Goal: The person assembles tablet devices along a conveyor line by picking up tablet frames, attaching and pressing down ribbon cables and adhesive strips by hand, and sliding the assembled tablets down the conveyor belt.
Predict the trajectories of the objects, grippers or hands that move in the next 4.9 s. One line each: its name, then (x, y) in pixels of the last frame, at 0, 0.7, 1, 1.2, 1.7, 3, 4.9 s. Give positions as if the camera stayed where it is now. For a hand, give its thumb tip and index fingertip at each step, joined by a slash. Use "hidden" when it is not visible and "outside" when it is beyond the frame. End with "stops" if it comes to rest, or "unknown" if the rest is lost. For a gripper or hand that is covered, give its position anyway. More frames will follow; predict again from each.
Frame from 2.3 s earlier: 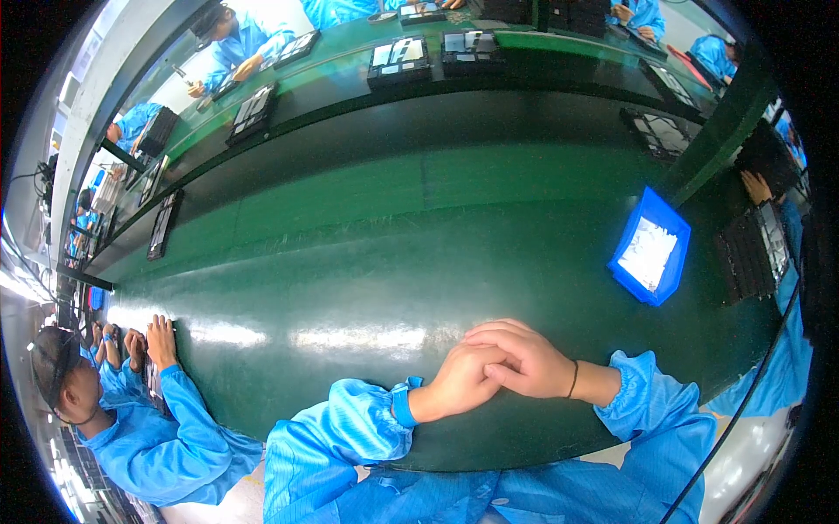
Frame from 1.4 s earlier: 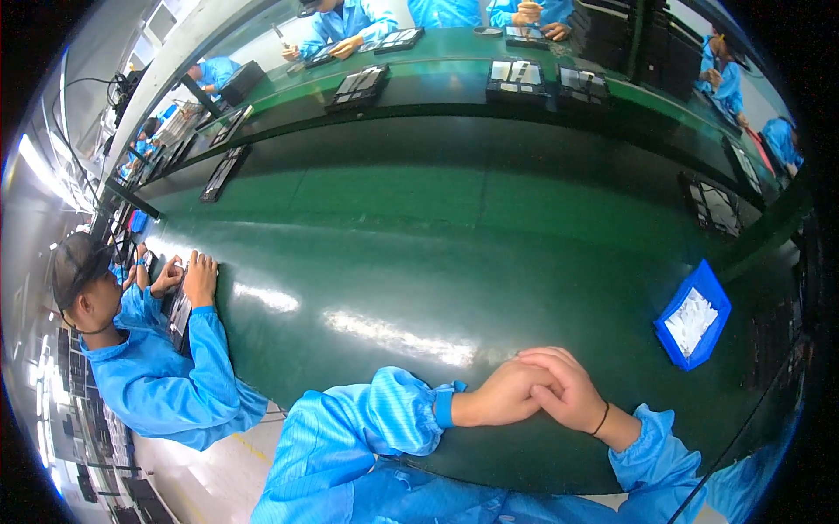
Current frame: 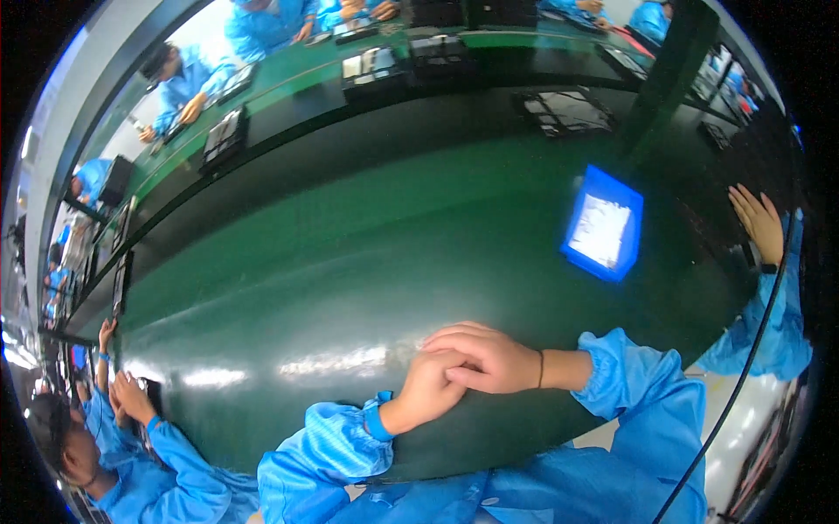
open black tablet frame with ribbon cables: (566, 111) (566, 111) (566, 111) (524, 112) (525, 111) (480, 141) (433, 338)
left hand: (466, 373)/(477, 367) (464, 364)/(476, 368) (461, 369)/(473, 372) (456, 378)/(469, 380) (464, 393)/(479, 393) (467, 367)/(479, 367) (427, 422)/(434, 423)
right hand: (450, 373)/(431, 346) (482, 276)/(473, 261) (509, 99)/(506, 94) (547, 93)/(551, 81) (542, 101)/(544, 90) (519, 98)/(512, 88) (451, 390)/(450, 385)

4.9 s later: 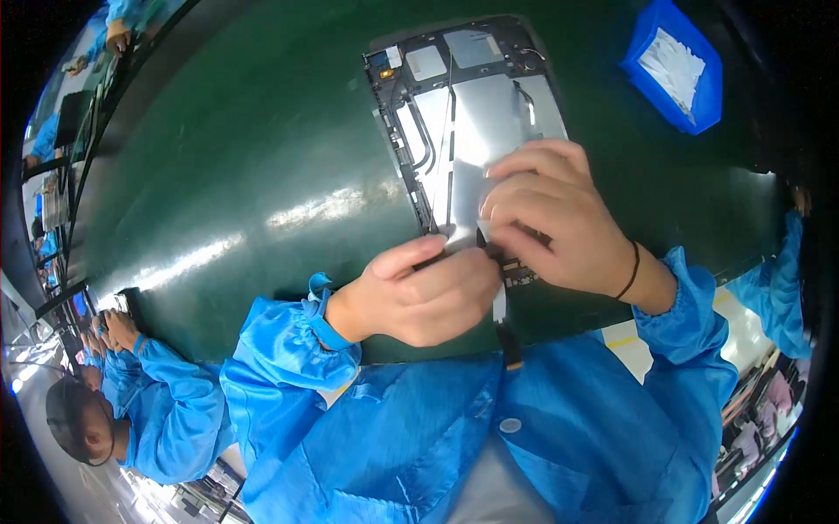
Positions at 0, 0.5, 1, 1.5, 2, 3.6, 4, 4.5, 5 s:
open black tablet frame with ribbon cables: (475, 147) (480, 156) (474, 162) (476, 159) (488, 159) (485, 182) (463, 199) (468, 220) (498, 217)
left hand: (467, 276)/(479, 278) (476, 173)/(469, 159) (465, 171)/(450, 155) (467, 160)/(460, 143) (487, 221)/(474, 129) (493, 177)/(488, 173) (466, 197)/(456, 195) (469, 199)/(456, 196) (500, 193)/(486, 193)
right hand: (504, 226)/(505, 219) (691, 68)/(691, 47) (530, 279)/(508, 257) (534, 234)/(499, 211) (551, 172)/(553, 168) (676, 115)/(680, 110) (524, 265)/(510, 259) (526, 269)/(506, 263) (553, 265)/(537, 255)

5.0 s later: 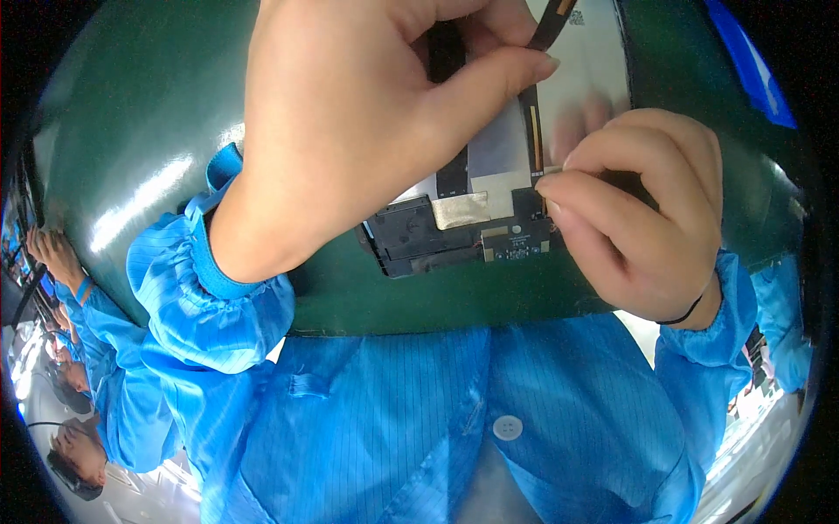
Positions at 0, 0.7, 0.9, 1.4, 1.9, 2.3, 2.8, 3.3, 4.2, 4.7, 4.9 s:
open black tablet frame with ribbon cables: (496, 107) (467, 114) (467, 110) (427, 40) (399, 10) outside outside hidden hidden hidden hidden
left hand: (514, 59)/(487, 49) (467, 66)/(434, 55) (471, 56)/(443, 47) (475, 73)/(441, 22) (392, 72)/outside (415, 130)/outside (353, 78)/(254, 9) (304, 8)/outside (426, 46)/(447, 47) (447, 63)/(468, 59) (444, 67)/(470, 65)
right hand: (584, 201)/(566, 184) (562, 211)/(539, 194) (558, 208)/(541, 191) (522, 236)/(507, 169) (508, 150)/(481, 22) (568, 40)/outside (517, 6)/outside unknown

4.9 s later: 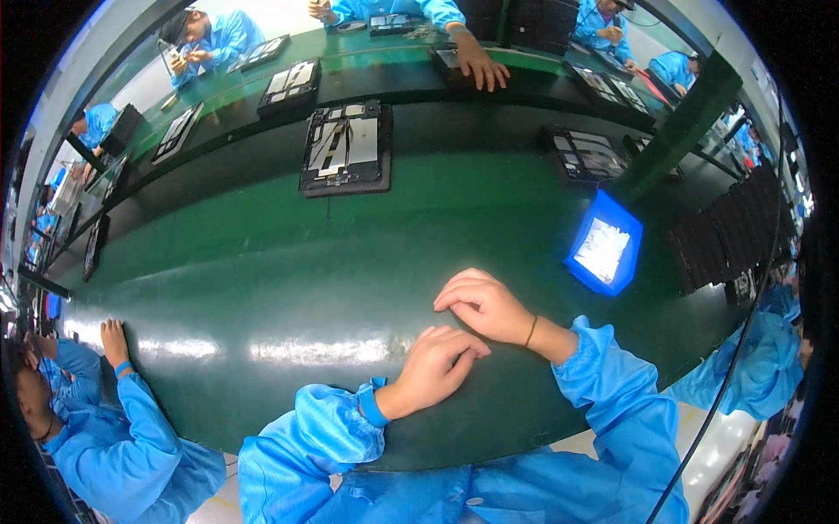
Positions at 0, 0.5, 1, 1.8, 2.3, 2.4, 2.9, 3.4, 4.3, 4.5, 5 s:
open black tablet frame with ribbon cables: (586, 156) (586, 156) (586, 156) (558, 161) (554, 171) (569, 166) (423, 160) (415, 320) (417, 331) (415, 332) (411, 336)
left hand: (472, 353)/(482, 352) (468, 357)/(479, 355) (468, 357)/(480, 355) (467, 371)/(477, 370) (455, 368)/(465, 367) (456, 366)/(465, 364) (429, 336)/(397, 283) (417, 417)/(365, 343) (413, 405)/(423, 408) (405, 419)/(416, 423) (412, 341)/(405, 329)
right hand: (455, 306)/(442, 309) (451, 307)/(439, 309) (445, 313)/(432, 308) (558, 141)/(558, 137) (571, 146)/(560, 139) (581, 140)/(568, 133) (485, 142)/(458, 115) (481, 330)/(485, 281) (439, 386)/(437, 378) (463, 335)/(464, 327) (492, 339)/(478, 322)

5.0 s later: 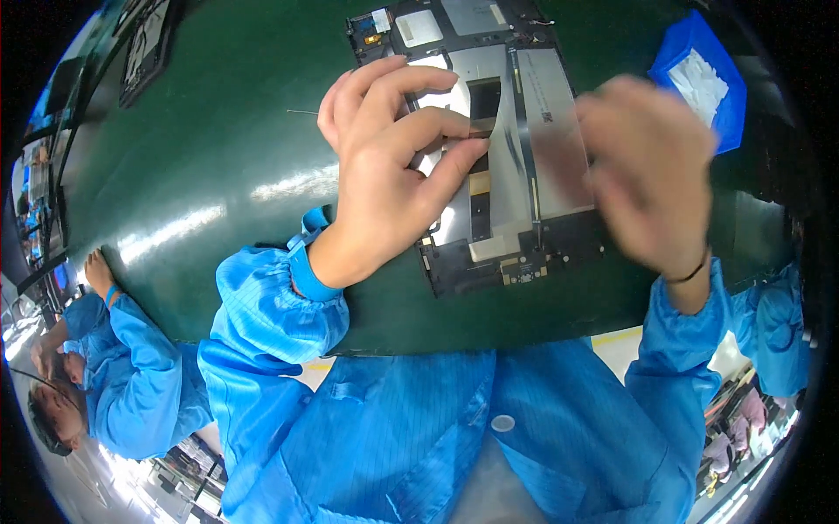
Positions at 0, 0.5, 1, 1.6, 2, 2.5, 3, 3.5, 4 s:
open black tablet frame with ribbon cables: (475, 144) (493, 134) (512, 146) (558, 168) (511, 165) (508, 161) (502, 160) (500, 160) (482, 134)
left hand: (468, 150)/(457, 131) (462, 127)/(454, 62) (512, 229)/(538, 225) (526, 218)/(531, 219) (519, 153)/(504, 144) (523, 154)/(509, 144) (519, 156)/(503, 145) (516, 158)/(497, 148) (507, 147)/(490, 48)
right hand: (603, 168)/(588, 135) (543, 187)/(511, 147) (548, 219)/(544, 203) (707, 88)/(710, 86) (560, 237)/(560, 223) (557, 239)/(557, 227) (555, 240)/(554, 226) (553, 246)/(554, 232) (535, 238)/(536, 172)

